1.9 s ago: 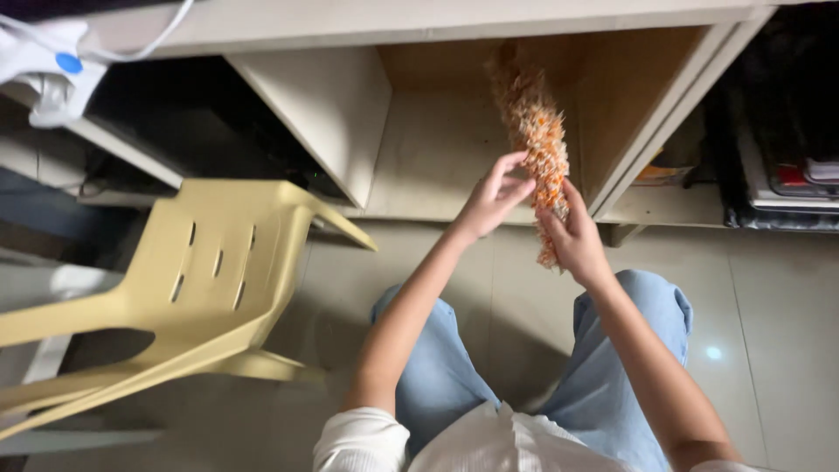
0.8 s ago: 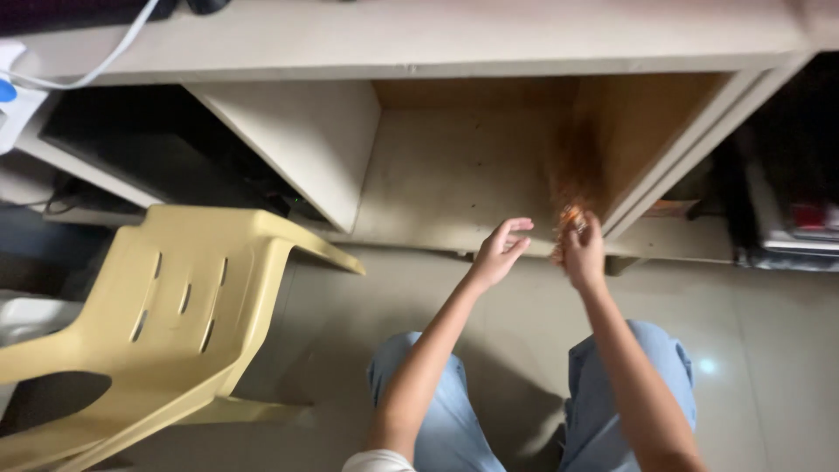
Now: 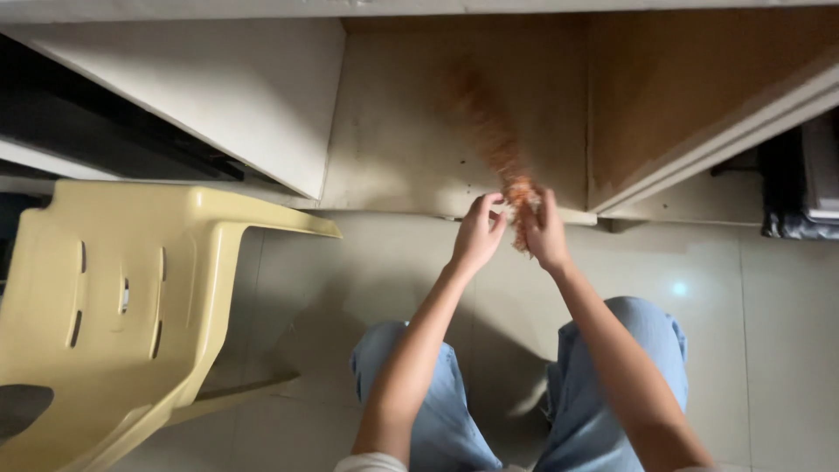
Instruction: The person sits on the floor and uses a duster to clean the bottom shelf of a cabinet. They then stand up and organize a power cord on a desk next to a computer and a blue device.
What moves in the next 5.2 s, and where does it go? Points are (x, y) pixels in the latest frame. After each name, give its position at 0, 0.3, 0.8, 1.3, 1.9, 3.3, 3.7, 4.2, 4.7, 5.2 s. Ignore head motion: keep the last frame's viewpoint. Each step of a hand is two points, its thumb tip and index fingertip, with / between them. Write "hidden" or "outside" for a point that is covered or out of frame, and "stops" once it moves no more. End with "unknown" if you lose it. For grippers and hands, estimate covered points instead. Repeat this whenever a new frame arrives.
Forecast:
orange and white fluffy duster: (498, 147) (464, 166) (456, 172) (456, 173) (403, 208) (342, 209) (305, 181) (490, 210) (566, 176) (566, 247)
left hand: (505, 212)/(502, 196) (505, 215)/(500, 198) (485, 211)/(483, 197) (453, 221)/(444, 207) (387, 288)/(374, 281) (346, 278)/(339, 273) (343, 259)/(333, 251) (415, 221)/(412, 217) (541, 222)/(535, 218) (589, 219)/(578, 220)
right hand: (528, 203)/(532, 186) (508, 224)/(505, 204) (500, 228)/(498, 203) (491, 220)/(486, 198) (469, 218)/(455, 202) (374, 266)/(369, 245) (361, 266)/(358, 233) (482, 278)/(492, 256) (542, 232)/(552, 212) (540, 306)/(549, 287)

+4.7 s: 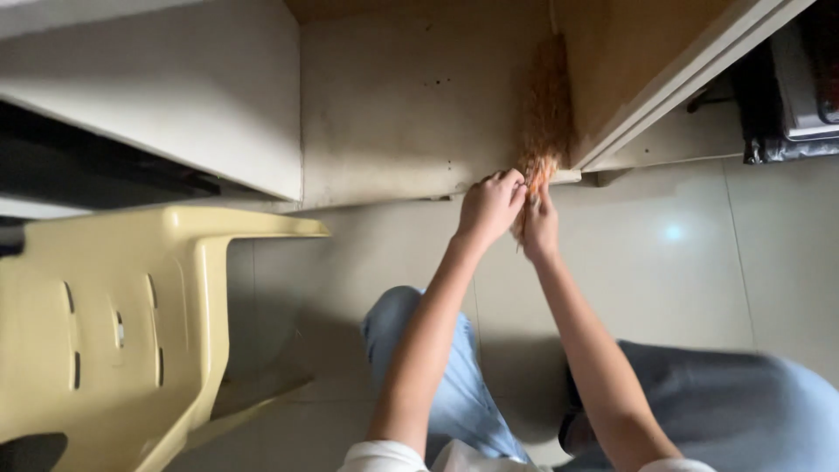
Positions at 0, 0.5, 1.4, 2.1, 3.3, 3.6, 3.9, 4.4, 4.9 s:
orange and white fluffy duster: (543, 138) (553, 210) (537, 215) (572, 273) (554, 165) (560, 167) (519, 164) (535, 127) (515, 116)
left hand: (523, 188)/(517, 184) (570, 177)/(560, 180) (556, 141)/(554, 138) (551, 164)/(549, 160) (542, 184)/(541, 176) (544, 167)/(545, 158) (546, 149)/(545, 131) (498, 169)/(492, 149) (482, 168)/(475, 152)
right hand: (527, 198)/(534, 176) (536, 272)/(542, 252) (551, 288)/(556, 244) (595, 368)/(606, 327) (545, 220)/(545, 206) (548, 221)/(550, 200) (531, 217)/(530, 193) (538, 177)/(541, 154) (527, 160)/(527, 141)

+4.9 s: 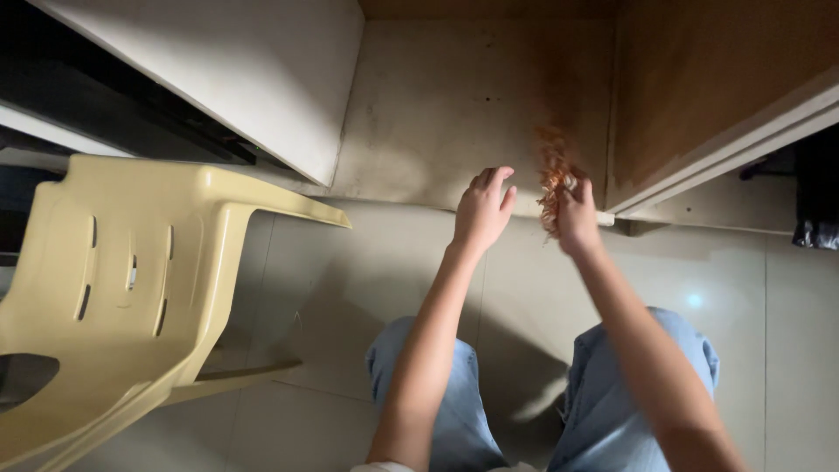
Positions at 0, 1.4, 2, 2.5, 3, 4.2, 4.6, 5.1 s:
orange and white fluffy duster: (554, 144) (539, 125) (588, 154) (542, 123) (579, 116) (553, 107) (568, 102) (561, 90)
left hand: (512, 188)/(508, 172) (532, 158)/(528, 149) (569, 189)/(561, 181) (526, 165)/(517, 150) (513, 156)/(515, 146) (543, 144)/(542, 147) (558, 139)/(552, 144) (543, 127)/(549, 124)
right hand: (559, 190)/(562, 172) (532, 164)/(525, 177) (570, 181)/(575, 176) (549, 152)/(540, 151) (572, 133)/(557, 136) (550, 150)/(533, 150) (564, 139)/(549, 146) (561, 120)/(551, 117)

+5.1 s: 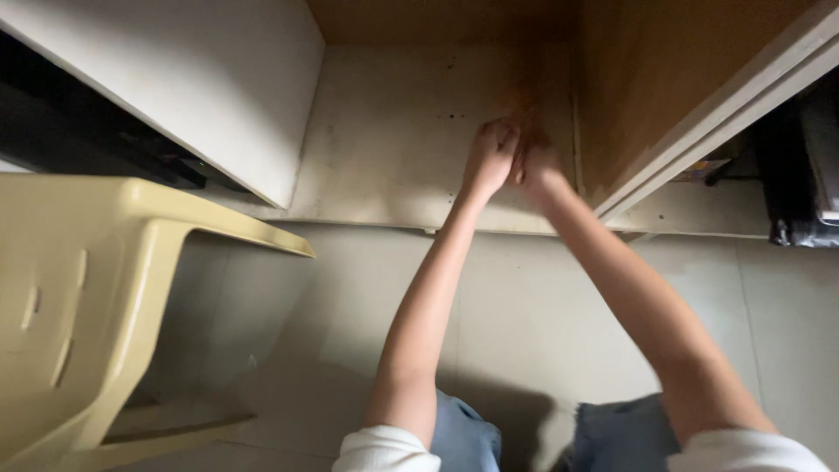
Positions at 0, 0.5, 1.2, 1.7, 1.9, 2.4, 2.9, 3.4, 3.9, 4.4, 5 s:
orange and white fluffy duster: (527, 98) (505, 97) (514, 95) (497, 94) (496, 93) (440, 98) (431, 99) (401, 102) (359, 107) (352, 92) (361, 87)
left hand: (512, 129)/(518, 129) (491, 126)/(489, 114) (480, 135)/(475, 123) (460, 133)/(452, 118) (446, 133)/(442, 121) (428, 135)/(421, 122) (406, 138)/(398, 127) (365, 136)/(355, 126) (352, 137)/(337, 127) (343, 140)/(327, 132) (343, 138)/(330, 130)
right hand: (529, 129)/(520, 125) (528, 119)/(516, 110) (543, 131)/(528, 133) (498, 126)/(488, 115) (488, 129)/(478, 120) (448, 127)/(443, 118) (425, 135)/(422, 119) (388, 130)/(383, 121) (365, 136)/(362, 125) (353, 124)/(344, 122) (383, 113)/(382, 103)

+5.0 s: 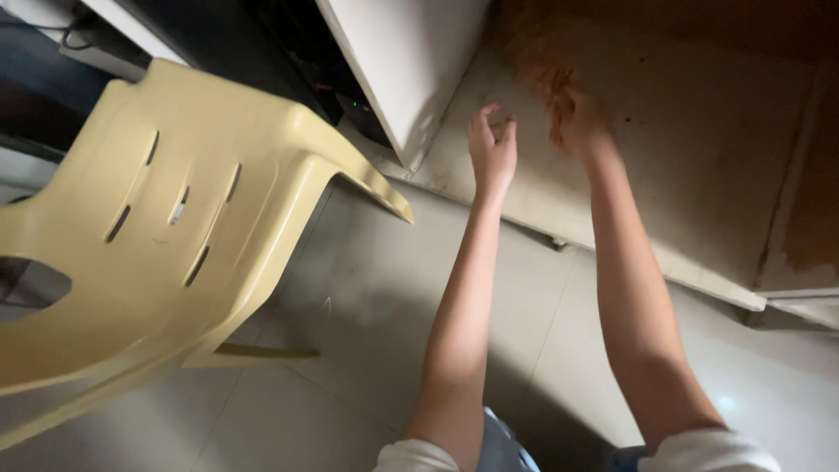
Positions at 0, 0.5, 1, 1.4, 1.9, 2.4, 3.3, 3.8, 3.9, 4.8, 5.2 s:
orange and white fluffy duster: (543, 63) (572, 53) (557, 59) (578, 73) (574, 96) (558, 128) (533, 205) (533, 262) (533, 251) (562, 196) (536, 210)
left hand: (511, 118)/(497, 105) (514, 122)/(500, 108) (521, 127)/(509, 115) (503, 127)/(490, 116) (521, 160)/(505, 178) (530, 202)/(516, 200) (473, 215)/(465, 224) (410, 215)/(405, 226) (396, 214)/(388, 231) (446, 203)/(411, 203) (422, 200)/(383, 202)
right hand: (558, 100)/(558, 87) (553, 116)/(553, 101) (550, 133)/(547, 118) (594, 110)/(594, 100) (624, 142)/(613, 143) (619, 169)/(606, 149) (588, 242)/(583, 212) (584, 276)/(570, 248) (583, 273)/(571, 246) (606, 233)/(598, 232) (584, 242)/(576, 221)

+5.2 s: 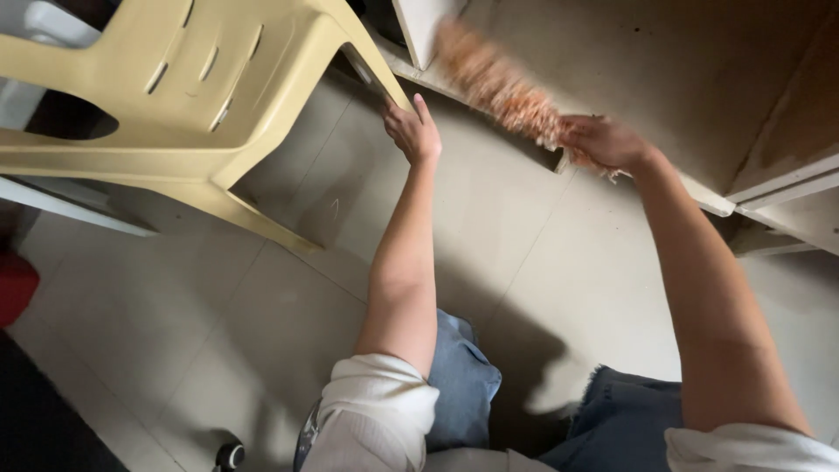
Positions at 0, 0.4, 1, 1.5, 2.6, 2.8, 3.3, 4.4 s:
orange and white fluffy duster: (520, 104) (502, 125) (501, 124) (532, 80) (582, 148) (641, 140) (649, 179) (660, 165)
left hand: (419, 95)/(383, 97) (423, 95)/(385, 93) (427, 95)/(389, 89) (434, 90)/(395, 81) (555, 141)/(554, 87) (560, 163)/(557, 117) (601, 202)/(615, 172) (646, 231)/(627, 181)
right hand: (560, 135)/(559, 121) (565, 134)/(556, 125) (561, 140)/(552, 126) (583, 119)/(585, 134) (642, 192)/(631, 181) (653, 212)/(647, 195) (663, 255)/(671, 233) (627, 247)/(632, 215)

